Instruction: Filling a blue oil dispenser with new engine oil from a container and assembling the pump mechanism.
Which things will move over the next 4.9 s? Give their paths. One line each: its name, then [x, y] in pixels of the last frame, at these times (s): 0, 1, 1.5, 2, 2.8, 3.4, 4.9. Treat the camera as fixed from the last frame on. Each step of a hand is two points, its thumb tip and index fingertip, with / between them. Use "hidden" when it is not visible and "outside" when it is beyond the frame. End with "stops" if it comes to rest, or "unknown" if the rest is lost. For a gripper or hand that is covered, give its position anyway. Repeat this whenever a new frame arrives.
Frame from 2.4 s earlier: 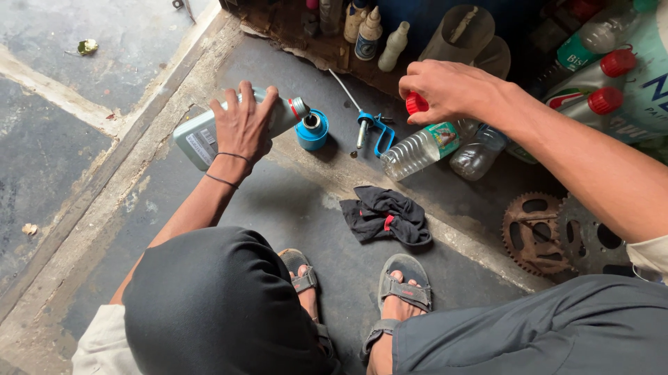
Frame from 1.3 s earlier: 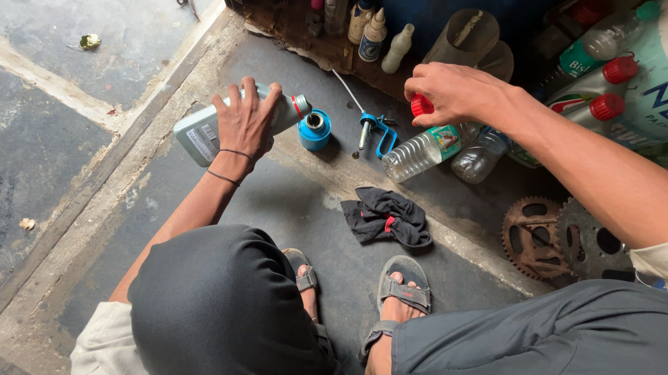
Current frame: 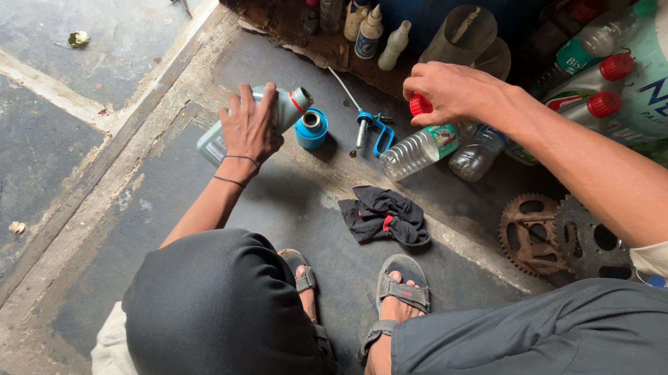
grey engine oil bottle: [252, 126] [306, 130] [310, 131] [314, 132] [319, 122] [371, 118] [375, 108]
red bottle cap: [420, 104] [339, 111] [342, 112] [352, 115] [362, 111] [406, 108] [415, 92]
left hand: [273, 137]/[271, 85] [329, 151]/[310, 98] [331, 154]/[314, 100] [332, 157]/[320, 100] [331, 151]/[339, 85] [369, 152]/[389, 80] [380, 137]/[392, 69]
right hand: [415, 122]/[412, 98] [332, 129]/[338, 99] [338, 135]/[336, 97] [347, 130]/[360, 101] [354, 125]/[378, 95] [396, 137]/[414, 89] [404, 113]/[424, 78]

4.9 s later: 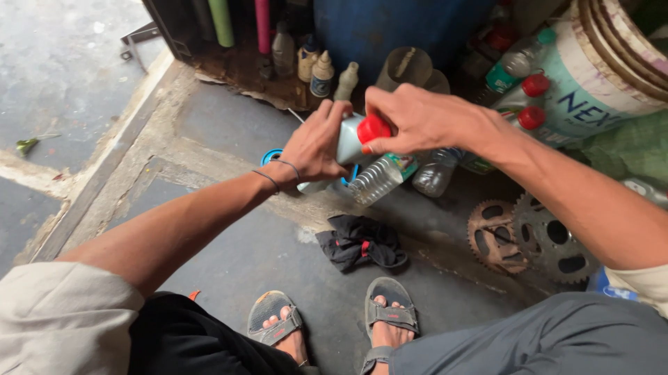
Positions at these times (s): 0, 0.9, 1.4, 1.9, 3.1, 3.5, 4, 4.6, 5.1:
grey engine oil bottle: [340, 146] [445, 92] [483, 73] hidden [468, 71] stops
red bottle cap: [374, 129] [479, 70] [513, 50] hidden [499, 50] stops
blue oil can body: [271, 158] [271, 158] [271, 158] [271, 158] [283, 165] [289, 162] [308, 108] [345, 95] [348, 91]
blue pump head with spout and handle: [347, 174] [347, 174] [347, 174] [347, 174] [338, 144] [340, 126] [328, 46] [357, 59] [359, 66]
left hand: [349, 171]/[350, 110] [363, 194]/[384, 174] [350, 200]/[358, 188] [336, 152]/[347, 136] [279, 187]/[272, 143] [292, 182]/[286, 147] [320, 126]/[304, 93] [354, 114]/[343, 71] [361, 109]/[348, 66]

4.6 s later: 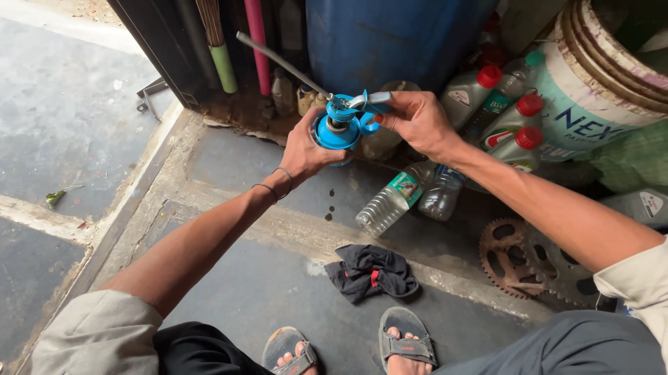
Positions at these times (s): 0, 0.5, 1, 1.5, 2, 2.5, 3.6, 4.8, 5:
blue oil can body: [336, 135] [338, 133] [330, 126] [353, 143] [361, 136] [362, 112] [356, 111] [352, 122] [351, 122]
blue pump head with spout and handle: [341, 106] [344, 112] [333, 107] [356, 121] [361, 116] [357, 85] [351, 82] [349, 86] [346, 89]
left hand: [346, 154]/[333, 112] [352, 150]/[337, 108] [348, 140]/[322, 99] [350, 165]/[352, 110] [339, 162]/[353, 100] [344, 127]/[336, 100] [342, 123]/[324, 119] [323, 122]/[309, 113] [319, 123]/[314, 110]
right hand: [376, 121]/[368, 104] [376, 123]/[366, 107] [368, 133]/[362, 111] [370, 173]/[357, 115] [352, 180]/[345, 131] [341, 145]/[356, 95] [332, 145]/[355, 101] [336, 160]/[343, 103] [336, 162]/[341, 104]

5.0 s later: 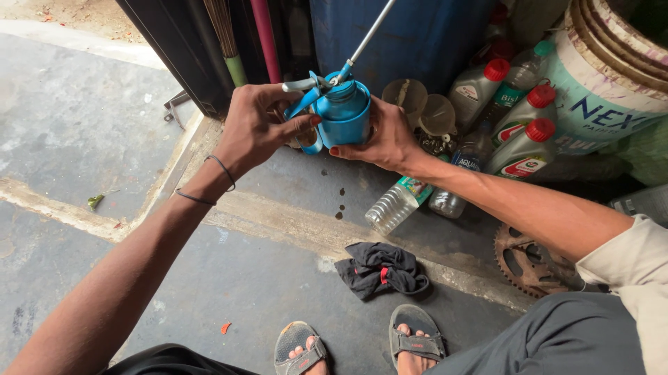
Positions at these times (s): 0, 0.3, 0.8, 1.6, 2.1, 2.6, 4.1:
blue oil can body: [343, 117] [341, 122] [333, 135] [339, 116] [337, 123] [339, 119] [348, 65]
blue pump head with spout and handle: [336, 84] [335, 86] [325, 103] [334, 84] [332, 88] [331, 86] [375, 32]
left hand: [315, 119]/[310, 107] [309, 120]/[307, 101] [303, 110]/[301, 93] [306, 114]/[305, 93] [303, 115]/[304, 97] [307, 106]/[281, 75] [320, 56]/[357, 42]
right hand: [334, 157]/[339, 101] [335, 161]/[337, 104] [331, 176]/[328, 119] [327, 156]/[337, 103] [333, 163]/[336, 107] [330, 158]/[336, 104] [384, 55]/[396, 30]

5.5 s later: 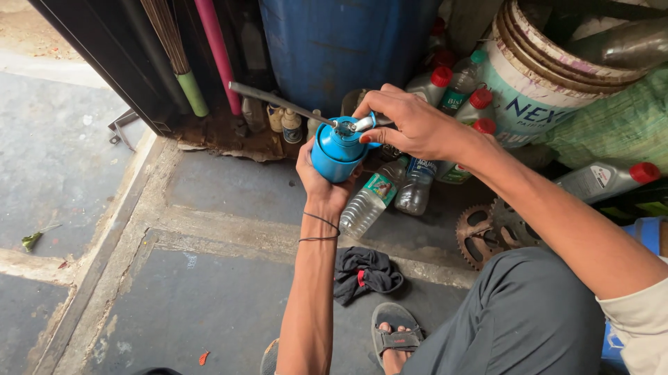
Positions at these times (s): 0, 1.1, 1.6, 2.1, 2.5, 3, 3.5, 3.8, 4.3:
blue oil can body: [337, 154] [339, 150] [341, 151] [337, 148] [330, 144] [329, 140] [345, 148] [350, 150] [354, 158]
blue pump head with spout and handle: [347, 129] [353, 112] [351, 122] [347, 117] [344, 115] [348, 114] [361, 122] [369, 132] [356, 133]
left hand: [313, 135]/[339, 130] [311, 135]/[338, 130] [315, 135]/[341, 132] [308, 138]/[337, 133] [296, 145]/[315, 131] [293, 137]/[314, 123] [319, 137]/[354, 126] [324, 138]/[362, 131] [318, 143]/[351, 128]
right hand: [362, 142]/[359, 120] [368, 124]/[366, 100] [368, 135]/[362, 112] [362, 132]/[360, 109] [354, 129]/[361, 114] [372, 112]/[371, 109] [391, 159]/[355, 118] [379, 164]/[367, 117] [364, 128]/[390, 107]

